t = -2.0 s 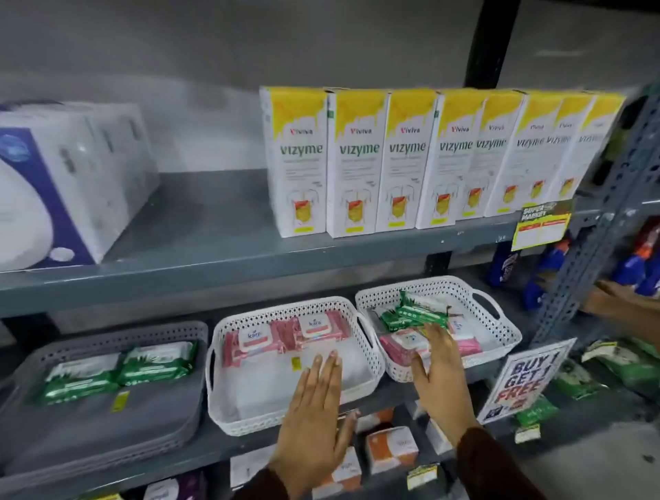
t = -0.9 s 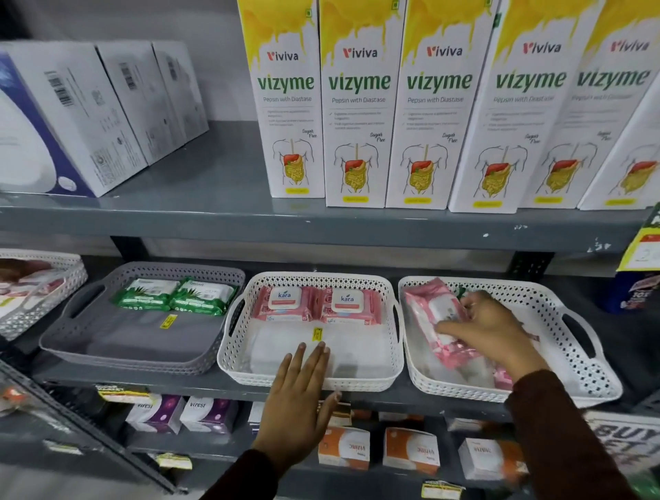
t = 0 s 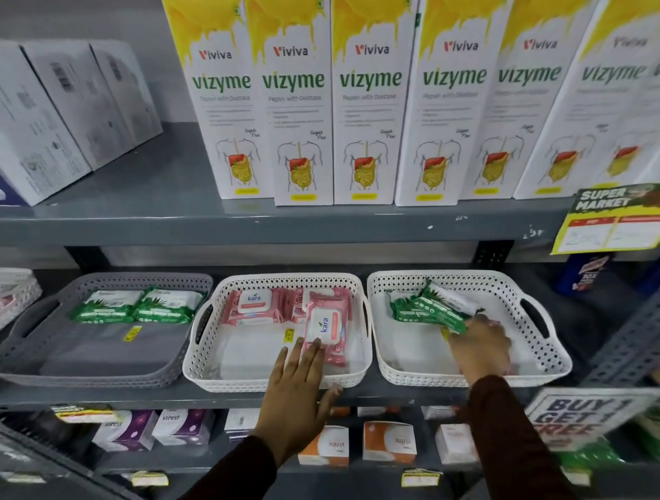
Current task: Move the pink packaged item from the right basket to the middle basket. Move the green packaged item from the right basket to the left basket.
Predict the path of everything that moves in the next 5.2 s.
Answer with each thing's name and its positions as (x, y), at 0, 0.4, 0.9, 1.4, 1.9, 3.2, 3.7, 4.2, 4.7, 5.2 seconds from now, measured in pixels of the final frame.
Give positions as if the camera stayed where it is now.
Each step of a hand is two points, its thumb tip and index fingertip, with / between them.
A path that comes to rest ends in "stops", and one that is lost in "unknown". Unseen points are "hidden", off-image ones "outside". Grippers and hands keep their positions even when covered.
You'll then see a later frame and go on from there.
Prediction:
pink Kara wipes pack: (482, 346) (486, 344) (301, 322) (258, 340) stops
green and white wipes pack: (447, 304) (447, 304) (447, 304) (447, 304) (468, 321) (128, 332) (148, 329) (165, 326) stops
green and white wipes pack: (415, 309) (415, 309) (415, 309) (415, 309) (415, 309) (415, 309) (415, 309) (400, 305) (404, 323) (336, 279)
left hand: (337, 384)/(322, 342) (339, 387)/(329, 348) (239, 378)/(229, 341) (247, 379)/(231, 351) (316, 373)/(296, 334) (91, 385)/(78, 352) (115, 374)/(101, 346) (243, 379)/(246, 350) (247, 377)/(248, 345) (135, 379)/(127, 351)
right hand: (450, 337)/(471, 331) (463, 332)/(514, 330) (288, 341)/(308, 305) (281, 319)/(285, 306) (449, 343)/(469, 313) (109, 314)/(144, 292) (150, 318)/(161, 302) (391, 314)/(392, 299) (389, 335)/(412, 310) (303, 289)/(333, 269)

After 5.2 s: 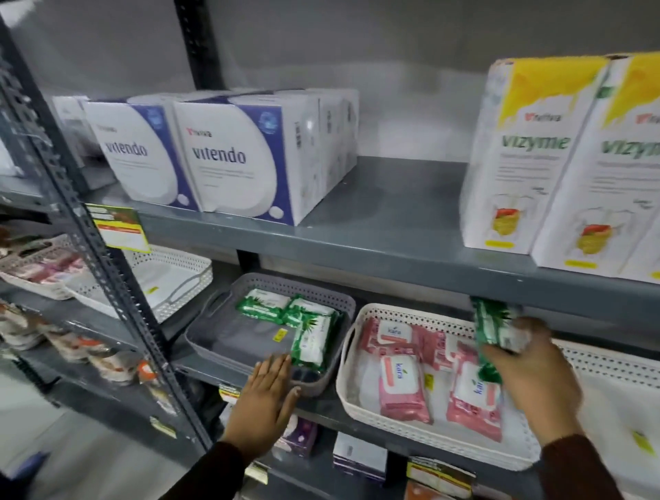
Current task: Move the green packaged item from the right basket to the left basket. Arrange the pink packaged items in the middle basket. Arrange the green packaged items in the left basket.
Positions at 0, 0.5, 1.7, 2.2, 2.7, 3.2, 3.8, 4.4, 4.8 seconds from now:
pink Kara wipes pack: (475, 392) (475, 392) (470, 389) (463, 407) (461, 404) (453, 395) (450, 387) stops
pink Kara wipes pack: (402, 382) (402, 382) (396, 384) (396, 389) (395, 384) (392, 375) stops
green and white wipes pack: (311, 339) (311, 339) (311, 339) (311, 339) (311, 339) (311, 339) (311, 339) (306, 334) (300, 348)
green and white wipes pack: (498, 336) (255, 324) (257, 326) (257, 326) (257, 326) (257, 326) (257, 326) (250, 328) (242, 336)
left hand: (298, 386)/(289, 356) (217, 361)/(224, 340) (372, 378)/(414, 367) (387, 395)/(405, 365) (399, 398)/(406, 361) (410, 388)/(396, 358) (353, 348)/(363, 334) (232, 323)/(268, 304) (231, 331)/(255, 316)
right hand: (477, 343)/(513, 328) (236, 332)/(255, 315) (480, 413)/(459, 362) (451, 415)/(470, 388) (445, 391)/(496, 381) (434, 391)/(464, 389) (433, 375)/(454, 387) (279, 335)/(321, 324) (303, 358)/(304, 324)

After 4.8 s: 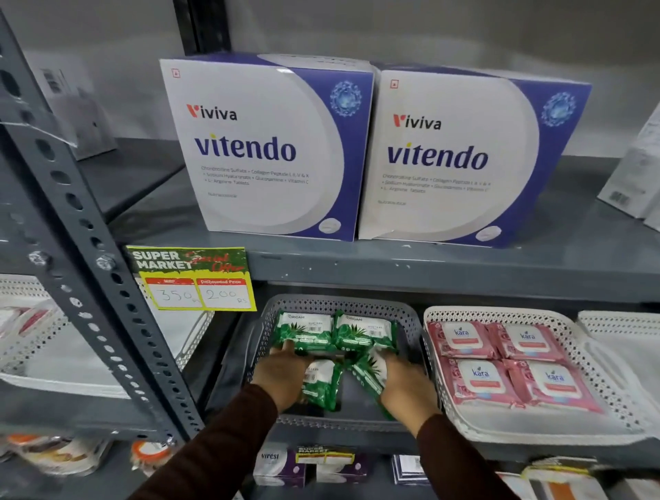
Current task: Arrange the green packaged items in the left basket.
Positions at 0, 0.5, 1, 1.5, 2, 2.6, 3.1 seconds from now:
green and white wipes pack: (375, 375) (364, 369) (364, 369) (362, 369) (353, 373) stops
green and white wipes pack: (312, 379) (308, 367) (307, 366) (307, 367) (297, 370) stops
left hand: (295, 377)/(317, 350) (294, 374)/(316, 339) (324, 337)/(316, 310) (317, 339)/(315, 317) (436, 341)/(430, 310) (498, 357)/(475, 327) (501, 365)/(478, 333)
right hand: (396, 389)/(377, 347) (389, 384)/(352, 348) (346, 339)/(352, 314) (344, 340)/(348, 316) (451, 335)/(448, 307) (526, 366)/(532, 329) (524, 370)/(524, 336)

